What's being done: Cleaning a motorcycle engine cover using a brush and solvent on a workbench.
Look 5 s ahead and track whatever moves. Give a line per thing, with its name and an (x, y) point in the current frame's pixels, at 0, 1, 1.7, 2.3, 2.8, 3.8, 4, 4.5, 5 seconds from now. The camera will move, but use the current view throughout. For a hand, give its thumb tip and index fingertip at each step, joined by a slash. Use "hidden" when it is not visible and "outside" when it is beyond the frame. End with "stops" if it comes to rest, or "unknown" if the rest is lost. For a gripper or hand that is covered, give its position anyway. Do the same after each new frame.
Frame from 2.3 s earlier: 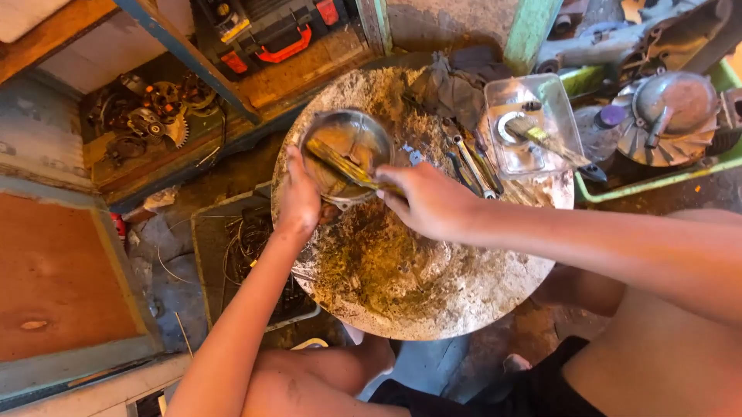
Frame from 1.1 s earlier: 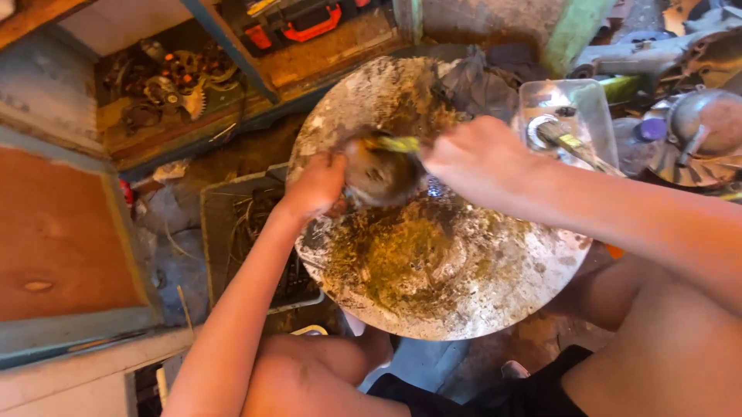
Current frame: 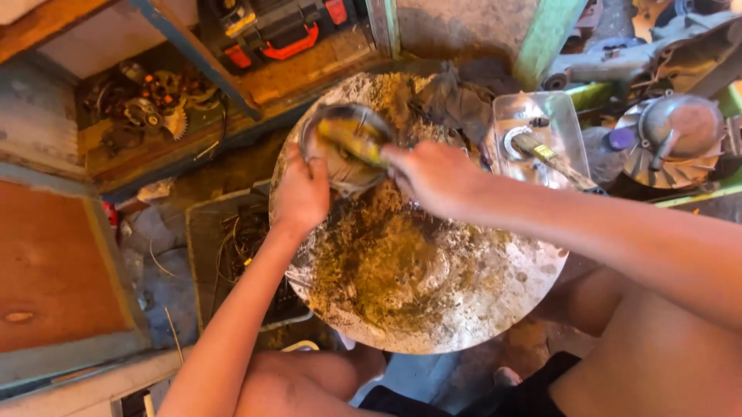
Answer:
round metal engine cover: (345, 149) (315, 138) (307, 135) (305, 143) (301, 138) (297, 141) (294, 143) (295, 127) (296, 130)
yellow-handled wire brush: (362, 147) (374, 122) (311, 139) (322, 121) (315, 149) (334, 101) (320, 130) (312, 145) (330, 78)
left hand: (321, 158)/(300, 144) (281, 155)/(263, 138) (293, 163)/(318, 173) (291, 164)/(320, 170) (286, 170)/(306, 169) (275, 165)/(297, 177) (274, 163)/(297, 175) (289, 164)/(304, 168) (289, 157)/(299, 176)
right hand: (413, 179)/(392, 169) (453, 127)/(399, 119) (383, 169)/(353, 161) (381, 153)/(357, 150) (374, 172)/(349, 174) (388, 136)/(366, 126) (382, 164)/(358, 158) (375, 175)/(345, 164) (394, 130)/(369, 114)

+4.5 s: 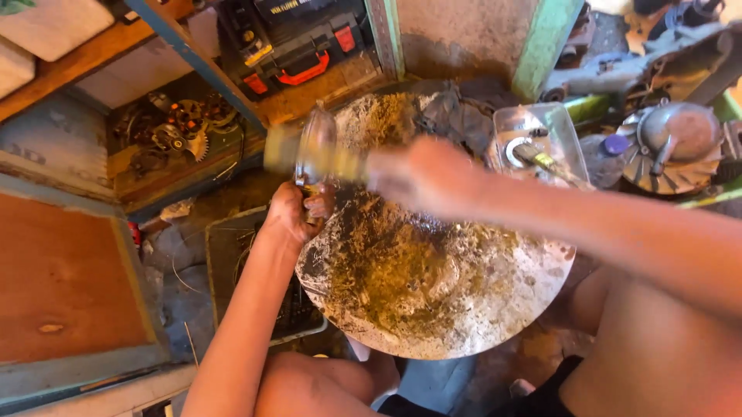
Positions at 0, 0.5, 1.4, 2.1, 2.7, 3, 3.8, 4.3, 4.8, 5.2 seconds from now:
round metal engine cover: (315, 148) (318, 150) (293, 174) (315, 157) (358, 188) (354, 181) (338, 158) (329, 150) (324, 173) (336, 171)
yellow-handled wire brush: (334, 161) (350, 102) (342, 137) (371, 113) (391, 127) (401, 144) (360, 140) (370, 120) (326, 156) (327, 157)
left hand: (310, 181)/(324, 185) (311, 174)/(321, 191) (308, 172)/(337, 163) (310, 179)/(340, 178) (332, 187)/(329, 173) (336, 196)/(315, 182) (316, 173)/(313, 185) (304, 171)/(288, 168) (308, 184)/(283, 179) (324, 187)/(302, 182)
right hand: (390, 186)/(363, 177) (407, 145)/(384, 132) (397, 176)/(386, 174) (414, 155)/(409, 150) (437, 137)/(429, 141) (438, 171)/(433, 156) (394, 184)/(375, 165) (399, 166)/(391, 155) (371, 199)/(358, 189) (373, 196)/(362, 186)

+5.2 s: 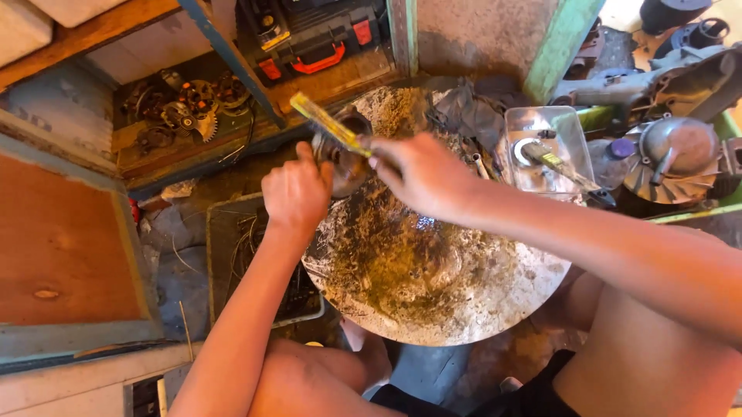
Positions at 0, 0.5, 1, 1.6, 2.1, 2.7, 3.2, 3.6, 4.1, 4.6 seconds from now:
round metal engine cover: (343, 153) (342, 158) (366, 144) (383, 120) (346, 125) (320, 105) (327, 127) (352, 128) (370, 155) (368, 166)
yellow-handled wire brush: (340, 132) (391, 119) (396, 102) (414, 66) (361, 125) (353, 144) (358, 120) (369, 111) (392, 118) (380, 127)
left hand: (330, 168)/(308, 162) (331, 173)/(309, 166) (347, 182)/(323, 144) (318, 128)/(355, 156) (313, 140)/(350, 166) (300, 141)/(330, 153) (295, 142)/(329, 170) (316, 143)/(342, 165) (342, 148)/(361, 165) (340, 165)/(332, 170)
right hand: (383, 172)/(371, 163) (417, 143)/(412, 136) (385, 113)/(411, 131) (398, 89)/(402, 100) (414, 156)/(396, 138) (408, 160)/(383, 144) (407, 147)/(369, 127) (416, 159)/(383, 144) (428, 148)/(405, 132) (424, 155)/(409, 148)

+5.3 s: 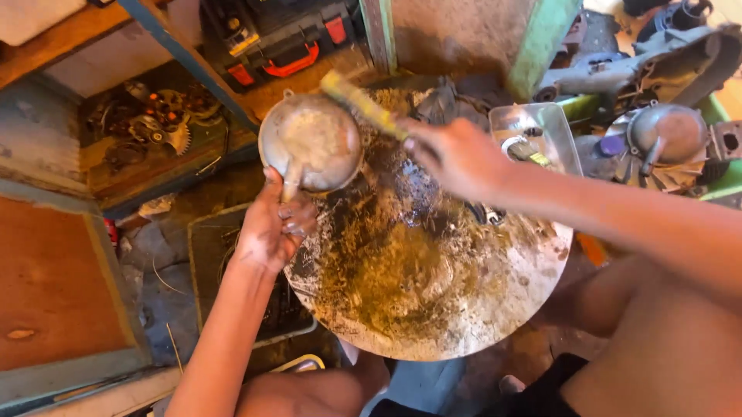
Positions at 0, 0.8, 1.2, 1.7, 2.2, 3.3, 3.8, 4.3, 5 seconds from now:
round metal engine cover: (311, 142) (309, 103) (295, 103) (337, 137) (335, 145) (319, 143) (353, 206) (290, 189) (324, 176)
yellow-handled wire brush: (377, 114) (329, 141) (376, 96) (323, 161) (313, 164) (409, 109) (468, 155) (480, 205) (480, 205)
black-handled paintbrush: (533, 158) (533, 158) (533, 158) (533, 158) (533, 158) (533, 158) (533, 158) (558, 166) (539, 132)
left hand: (271, 169)/(308, 183) (263, 138)/(309, 147) (245, 145)/(282, 160) (264, 149)/(329, 188) (260, 149)/(315, 158) (254, 150)/(297, 199) (346, 225)/(326, 210) (279, 205)/(261, 200) (286, 173)/(302, 179)
right hand: (415, 153)/(397, 136) (409, 163)/(356, 141) (429, 148)/(406, 116) (392, 184)/(358, 162) (374, 189)/(332, 167) (430, 149)/(426, 145) (510, 210)/(490, 186) (558, 204)/(564, 156) (526, 152)/(527, 143)

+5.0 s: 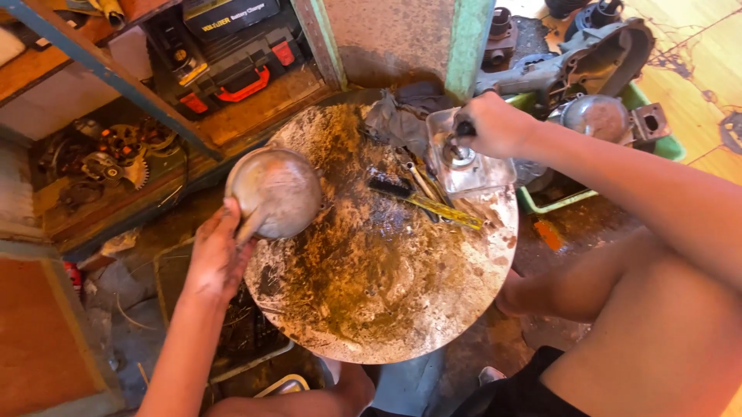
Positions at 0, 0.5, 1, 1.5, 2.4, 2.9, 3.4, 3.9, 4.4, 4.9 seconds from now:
round metal engine cover: (274, 193) (300, 187) (299, 181) (284, 176) (264, 182) (247, 174) (231, 171) (259, 215) (259, 222) (268, 207)
black-handled paintbrush: (461, 132) (373, 128) (307, 134) (300, 118) (288, 140) (292, 213) (288, 248) (463, 112) (453, 113) (336, 137)
left hand: (233, 194)/(253, 199) (246, 185)/(276, 190) (217, 184)/(264, 182) (197, 191)/(245, 183) (201, 168)/(244, 187) (195, 186)/(229, 195) (170, 186)/(209, 189) (200, 191)/(249, 220) (191, 205)/(240, 234) (200, 198)/(246, 210)
right hand: (465, 151)/(465, 143) (366, 134)/(363, 131) (304, 117)/(305, 128) (304, 102)/(299, 108) (293, 130)/(284, 134) (289, 221)/(281, 227) (295, 258)/(286, 260) (461, 134)/(468, 121) (448, 135)/(460, 130) (338, 149)/(329, 145)

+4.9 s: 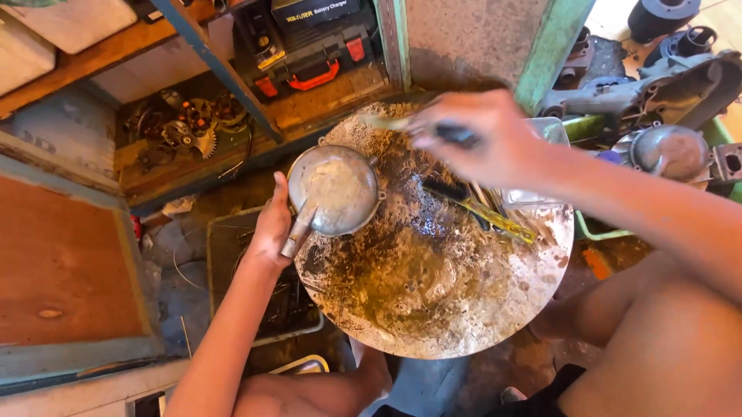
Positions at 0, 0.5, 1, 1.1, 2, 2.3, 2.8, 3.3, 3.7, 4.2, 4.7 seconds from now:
round metal engine cover: (333, 189) (305, 171) (279, 160) (281, 159) (293, 160) (286, 167) (305, 174) (325, 179) (326, 176) (319, 179) (324, 207)
black-handled paintbrush: (423, 127) (369, 152) (356, 207) (364, 146) (396, 194) (539, 96) (518, 117) (362, 169) (360, 170) (402, 128) (494, 79)
left hand: (277, 171)/(311, 188) (250, 162)/(285, 179) (220, 162)/(262, 169) (221, 157)/(261, 168) (238, 141)/(277, 155) (232, 166)/(256, 164) (251, 172)/(277, 180) (274, 178)/(290, 177) (279, 172)/(285, 172) (269, 167)/(281, 172) (282, 162)/(307, 183)
right hand: (420, 140)/(412, 135) (380, 141)/(371, 145) (366, 212)/(354, 217) (377, 137)/(367, 139) (398, 197)/(388, 199) (533, 91)/(527, 102) (509, 121)/(521, 112) (374, 159)/(365, 163) (376, 150)/(370, 151) (407, 106)/(413, 110) (491, 58)/(493, 70)

